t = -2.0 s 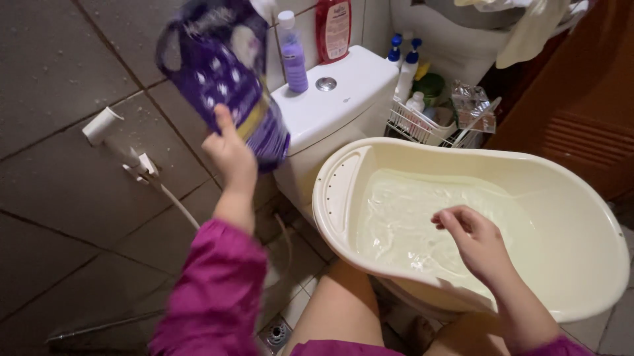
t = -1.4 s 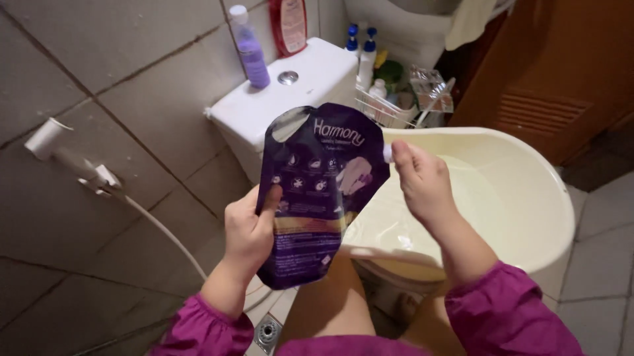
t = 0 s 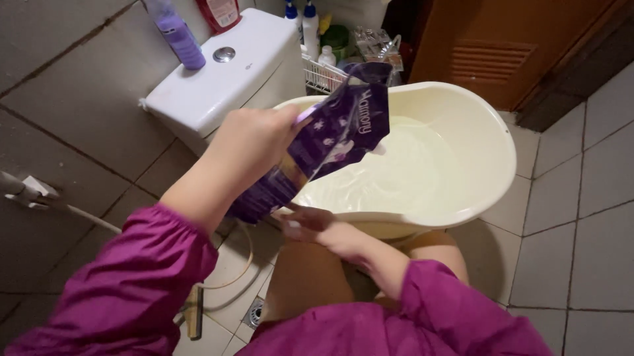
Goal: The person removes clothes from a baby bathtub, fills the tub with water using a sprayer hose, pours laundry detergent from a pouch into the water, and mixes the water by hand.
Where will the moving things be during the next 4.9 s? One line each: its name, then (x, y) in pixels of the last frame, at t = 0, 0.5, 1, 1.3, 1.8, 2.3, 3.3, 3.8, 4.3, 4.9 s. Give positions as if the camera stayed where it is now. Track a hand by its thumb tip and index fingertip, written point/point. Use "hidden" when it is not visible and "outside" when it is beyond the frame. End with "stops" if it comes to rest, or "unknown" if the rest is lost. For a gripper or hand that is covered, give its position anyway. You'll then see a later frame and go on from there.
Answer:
purple laundry detergent pouch: (315, 146) (332, 144) (296, 142) (331, 142) (299, 139) (327, 122) (322, 133) (317, 151) (288, 170) (91, 18)
small white screw cap: (293, 227) (277, 216) (368, 247) (428, 235) (459, 214) (462, 200) (419, 83) (399, 93) (369, 96) hidden
left hand: (301, 127)/(291, 124) (333, 114)/(336, 107) (302, 105)/(303, 102) (327, 100)/(327, 96) (307, 98)/(303, 99) (313, 91)/(305, 93) (272, 120)/(272, 109) (260, 153)/(261, 151) (223, 175)/(224, 189) (73, 35)/(79, 35)
right hand: (296, 232)/(286, 220) (279, 220)/(270, 215) (375, 254)/(360, 241) (434, 242)/(420, 227) (468, 222)/(457, 208) (470, 209)/(465, 192) (425, 96)/(430, 72) (427, 82)/(382, 68) (406, 61)/(363, 88) (454, 106)/(420, 138)

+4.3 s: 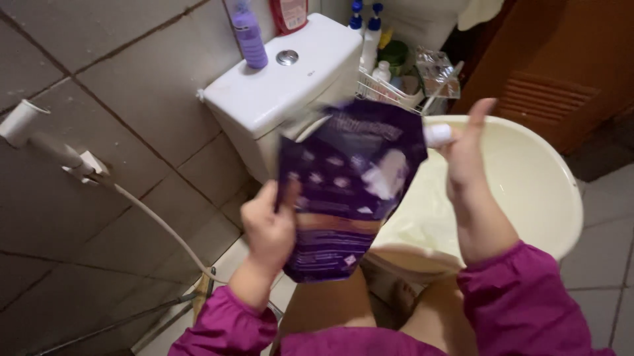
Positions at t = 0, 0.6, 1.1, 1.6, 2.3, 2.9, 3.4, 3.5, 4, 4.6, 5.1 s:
purple laundry detergent pouch: (342, 188) (198, 18) (228, 55) (238, 63) stops
left hand: (290, 183)/(286, 195) (187, 31)/(187, 31) (216, 63)/(190, 50) (402, 245)/(418, 247) (450, 239)/(467, 222) (449, 237)/(450, 224) (379, 229)/(404, 230) (380, 244)/(401, 237) (396, 244)/(411, 227) (413, 233)/(421, 213) (409, 230)/(413, 214)
right hand: (488, 109)/(433, 125) (523, 160)/(478, 184) (500, 216)/(499, 219) (529, 220)/(533, 215) (534, 221)/(538, 217) (536, 225)/(540, 221) (452, 260)/(448, 222) (443, 253)/(437, 223) (437, 247)/(436, 220) (430, 240)/(435, 218) (430, 238)/(437, 216)

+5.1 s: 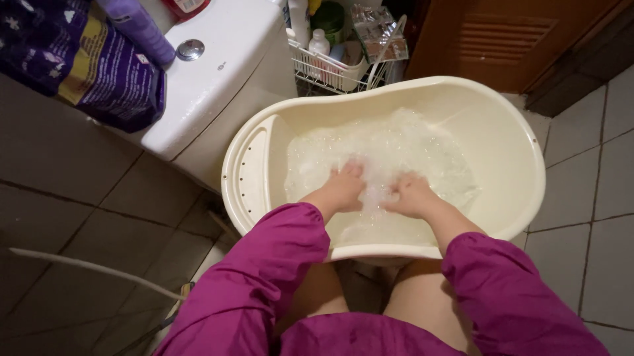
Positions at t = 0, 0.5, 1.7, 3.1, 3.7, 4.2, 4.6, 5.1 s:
purple laundry detergent pouch: (81, 59) (81, 59) (81, 59) (52, 20) outside (244, 185) (261, 193) (267, 184)
small white screw cap: hidden hidden hidden hidden hidden (338, 168) (358, 169) (363, 174)
left hand: (360, 205)/(363, 186) (364, 200)/(371, 176) (359, 200)/(358, 196) (76, 51)/outside outside (171, 198)/(167, 197) (202, 205)/(196, 198) (214, 187)/(208, 179)
right hand: (383, 208)/(389, 181) (385, 207)/(387, 184) (401, 214)/(406, 206) (382, 164)/(386, 165) (399, 160)/(396, 164) (379, 132)/(352, 174) (363, 158)/(358, 177) (372, 169)/(362, 172)

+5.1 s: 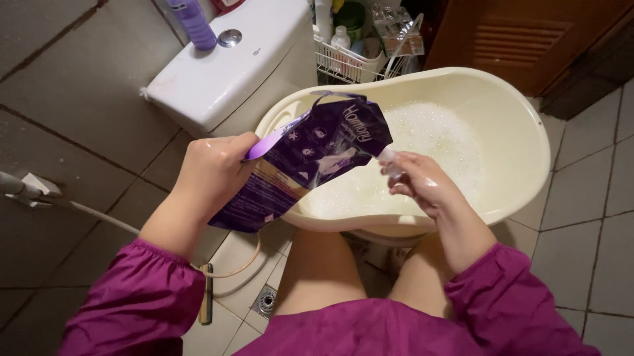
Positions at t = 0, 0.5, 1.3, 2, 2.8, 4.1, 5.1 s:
purple laundry detergent pouch: (299, 163) (310, 152) (323, 146) (313, 133) (322, 123) (118, 15) (146, 12)
small white screw cap: (387, 158) (445, 159) (448, 164) (450, 166) (424, 93) hidden hidden
left hand: (258, 156)/(254, 148) (277, 132)/(277, 131) (295, 123)/(295, 119) (288, 110)/(289, 107) (280, 122)/(271, 130) (62, 35)/(86, 36) (378, 195)/(402, 172)
right hand: (396, 153)/(386, 158) (441, 157)/(440, 152) (450, 168)/(449, 155) (452, 169)/(450, 157) (437, 106)/(441, 87) (509, 96)/(449, 154) (453, 166)/(457, 167)

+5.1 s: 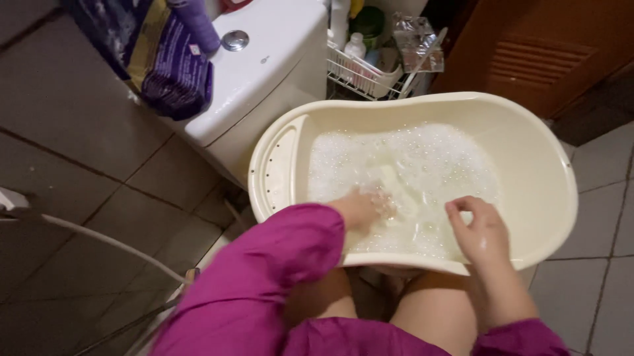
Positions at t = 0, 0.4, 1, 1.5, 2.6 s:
left hand: (370, 226)/(396, 203) (374, 227)/(384, 214) (373, 218)/(383, 206) (375, 223)/(386, 209) (376, 203)/(371, 186)
right hand: (449, 207)/(453, 207) (412, 198)/(416, 181) (418, 185)/(418, 176) (419, 187)/(419, 178) outside

